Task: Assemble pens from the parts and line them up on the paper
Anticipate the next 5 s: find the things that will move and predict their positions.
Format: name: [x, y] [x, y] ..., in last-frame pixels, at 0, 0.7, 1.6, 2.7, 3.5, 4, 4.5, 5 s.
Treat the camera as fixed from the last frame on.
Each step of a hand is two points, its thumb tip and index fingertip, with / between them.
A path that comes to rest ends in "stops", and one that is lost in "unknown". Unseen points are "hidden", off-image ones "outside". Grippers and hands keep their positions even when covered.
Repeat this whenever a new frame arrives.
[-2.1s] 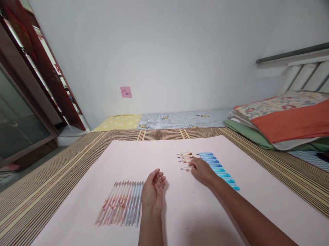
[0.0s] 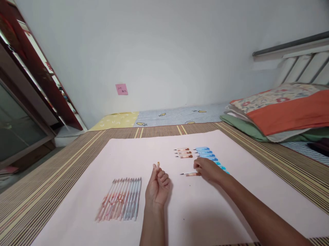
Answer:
pale pink front pen barrel: [157, 168] [161, 168] [167, 172] [167, 171] [164, 169] [166, 172] stops
white pen refill with dark tip: [191, 173] [191, 148] [178, 166] [175, 165] [166, 162] [171, 166] [172, 167] [172, 169]
peach rear pen barrel with brown end: [193, 175] [193, 175] [193, 175] hidden [192, 164] [195, 157] [195, 158] [193, 162]
left hand: [155, 165]/[158, 170] [160, 167]/[161, 170] [166, 167]/[167, 171] [169, 167]/[167, 167] [161, 167]/[165, 171] [165, 166]/[166, 173] [167, 166]/[167, 174] [168, 167]/[167, 174]
right hand: [200, 169]/[198, 171] [198, 149]/[198, 149] [190, 157]/[187, 161] [187, 156]/[181, 155] [190, 164]/[190, 167] [194, 159]/[193, 156] [193, 160]/[192, 158] [193, 163]/[191, 161]

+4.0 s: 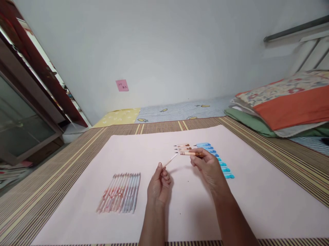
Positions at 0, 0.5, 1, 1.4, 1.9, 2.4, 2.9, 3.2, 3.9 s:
white pen refill with dark tip: [169, 162] [169, 163] [169, 165] [169, 169] [172, 168] [173, 166] [173, 166] stops
peach rear pen barrel with brown end: [191, 154] [190, 155] [189, 159] [186, 163] [187, 160] [189, 157] [188, 158] [187, 154] [189, 155]
left hand: [162, 162]/[163, 169] [163, 163]/[164, 170] [164, 163]/[164, 170] [164, 163]/[166, 173] [168, 163]/[169, 171] [171, 167]/[169, 168] [170, 166]/[167, 167] [171, 166]/[168, 168] [171, 164]/[172, 168]
right hand: [191, 156]/[190, 152] [189, 156]/[189, 154] [189, 159]/[188, 157] [186, 164]/[185, 163] [180, 164]/[179, 163] [178, 159]/[180, 164] [177, 159]/[177, 162] [177, 157]/[179, 161] [180, 155]/[183, 162]

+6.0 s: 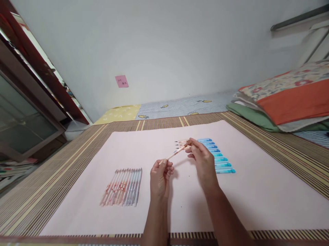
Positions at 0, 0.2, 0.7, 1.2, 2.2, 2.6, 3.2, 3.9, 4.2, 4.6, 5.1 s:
pale pink front pen barrel: [164, 162] [164, 162] [165, 162] [164, 162] [168, 162] [167, 161] [167, 165] [168, 166] [173, 165] [171, 165] [179, 164]
left hand: [167, 158]/[166, 162] [167, 159]/[166, 163] [169, 159]/[168, 163] [168, 158]/[167, 163] [172, 161]/[170, 161] [171, 160]/[168, 160] [163, 157]/[172, 173] [166, 158]/[171, 169] [175, 161]/[174, 169] [176, 162]/[172, 165] [178, 162]/[184, 167]
right hand: [193, 145]/[190, 138] [191, 148]/[187, 143] [189, 149]/[187, 142] [190, 149]/[187, 143] [194, 145]/[195, 148] [185, 147]/[182, 152] [177, 152]/[175, 153] [178, 153]/[177, 155] [180, 154]/[178, 152] [179, 151]/[182, 159] [183, 153]/[180, 155]

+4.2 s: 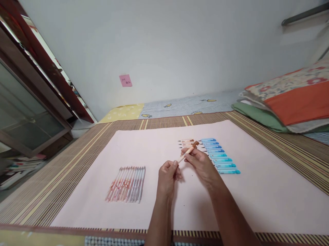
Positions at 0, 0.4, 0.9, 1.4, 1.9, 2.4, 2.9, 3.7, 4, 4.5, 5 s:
pale pink front pen barrel: [177, 164] [175, 164] [182, 163] [183, 172] [185, 174] [186, 179] [187, 180] [187, 179] [189, 178] [181, 169] [182, 170]
peach rear pen barrel with brown end: [191, 150] [189, 149] [191, 148] [187, 150] [182, 151] [189, 156] [189, 158] [189, 157] [189, 156] [183, 151] [187, 151]
left hand: [178, 160]/[177, 168] [180, 161]/[175, 164] [182, 161]/[188, 167] [185, 161]/[191, 169] [187, 165]/[186, 172] [189, 167]/[191, 174] [188, 167]/[190, 176] [188, 167]/[191, 172] [194, 169]/[192, 170] [186, 163]/[182, 167] [185, 163]/[187, 166]
right hand: [184, 154]/[182, 151] [183, 150]/[186, 158] [187, 152]/[184, 154] [184, 153]/[187, 162] [180, 156]/[186, 164] [193, 146]/[186, 144] [189, 148]/[187, 146] [192, 148]/[188, 146] [196, 145]/[190, 143] [177, 158]/[185, 163] [184, 155]/[179, 159]

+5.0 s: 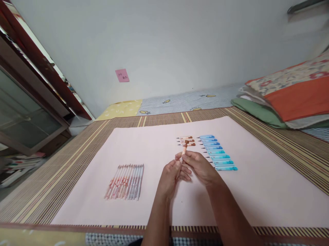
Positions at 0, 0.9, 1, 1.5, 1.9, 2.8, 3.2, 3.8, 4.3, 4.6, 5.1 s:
pale pink front pen barrel: [179, 169] [184, 166] [184, 167] [172, 167] [171, 166] [173, 166] [181, 167] [181, 172] [182, 172] [181, 168] [180, 167]
white pen refill with dark tip: hidden [187, 159] [187, 160] [172, 158] [171, 158] [173, 158] [183, 160] hidden hidden hidden hidden
peach rear pen barrel with brown end: [185, 150] [196, 144] [197, 144] [194, 153] [192, 157] [195, 151] [197, 146] [189, 151] [186, 149] stops
left hand: [183, 161]/[184, 164] [188, 163]/[190, 168] [188, 163]/[189, 167] [176, 158]/[174, 163] [175, 158]/[174, 163] [175, 159]/[176, 161] [185, 163]/[186, 167] [184, 163]/[190, 168] [185, 164]/[185, 167] [185, 163]/[181, 166] [187, 162]/[182, 166]
right hand: [181, 154]/[177, 157] [192, 145]/[187, 146] [194, 145]/[189, 145] [191, 157]/[190, 157] [190, 160]/[191, 161] [190, 153]/[193, 154] [192, 148]/[192, 148] [187, 153]/[184, 152] [183, 155]/[183, 158] [181, 157]/[185, 162] [180, 155]/[184, 160]

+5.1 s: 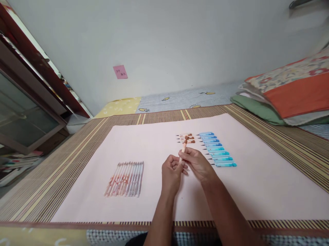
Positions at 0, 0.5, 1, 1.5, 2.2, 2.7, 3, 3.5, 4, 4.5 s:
pale pink front pen barrel: [180, 163] [183, 170] [182, 167] [180, 163] [166, 155] [160, 155] [157, 155] [154, 163] [148, 167] [144, 170]
peach rear pen barrel with brown end: [185, 146] [185, 146] [185, 146] [184, 147] [188, 149] [183, 152] [181, 153] [163, 182] [152, 185] [142, 188]
left hand: [187, 159]/[182, 163] [186, 161]/[186, 167] [186, 158]/[188, 164] [186, 161]/[181, 165] [167, 155]/[165, 152] [162, 153]/[161, 157] [159, 152]/[157, 158] [153, 151]/[152, 163] [211, 172]/[209, 170] [211, 172]/[211, 173]
right hand: [180, 152]/[184, 157] [181, 153]/[182, 157] [182, 152]/[184, 158] [177, 152]/[182, 157] [197, 138]/[187, 143] [194, 143]/[182, 147] [190, 147]/[182, 147] [163, 177]/[166, 175] unknown

